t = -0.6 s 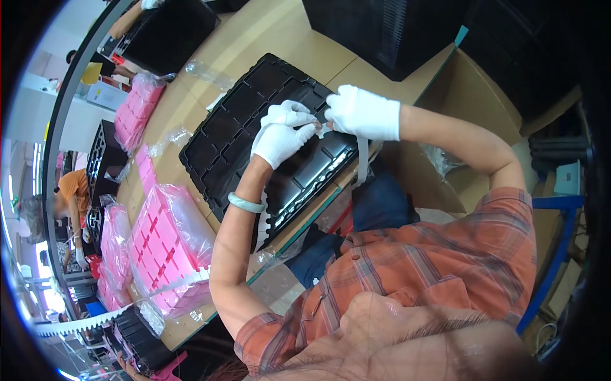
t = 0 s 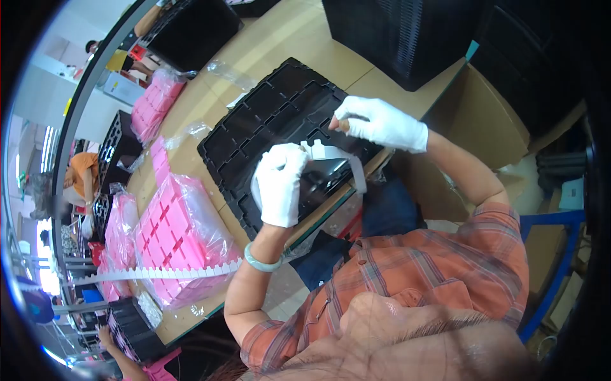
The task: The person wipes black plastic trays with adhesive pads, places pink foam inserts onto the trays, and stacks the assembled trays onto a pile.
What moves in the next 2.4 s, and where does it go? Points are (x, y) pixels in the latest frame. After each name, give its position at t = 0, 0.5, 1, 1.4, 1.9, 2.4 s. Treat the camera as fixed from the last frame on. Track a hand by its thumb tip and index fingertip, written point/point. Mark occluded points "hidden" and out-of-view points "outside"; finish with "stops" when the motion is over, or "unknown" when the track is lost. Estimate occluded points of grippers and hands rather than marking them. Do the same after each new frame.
long white notched strip of adhesive pads: (215, 271) (208, 278) (192, 281) (194, 285) (201, 306) (201, 306)
small white adhesive pad: hidden (316, 197) (288, 82) (288, 81) hidden hidden
left hand: (302, 153)/(305, 156) (311, 189)/(306, 184) (279, 203)/(288, 205) (276, 241)/(283, 239) (294, 329)/(289, 329) (179, 222)/(172, 219)
right hand: (339, 129)/(337, 126) (319, 173)/(321, 169) (286, 78)/(288, 74) (287, 79)/(291, 76) (423, 94)/(420, 86) (392, 92)/(386, 105)

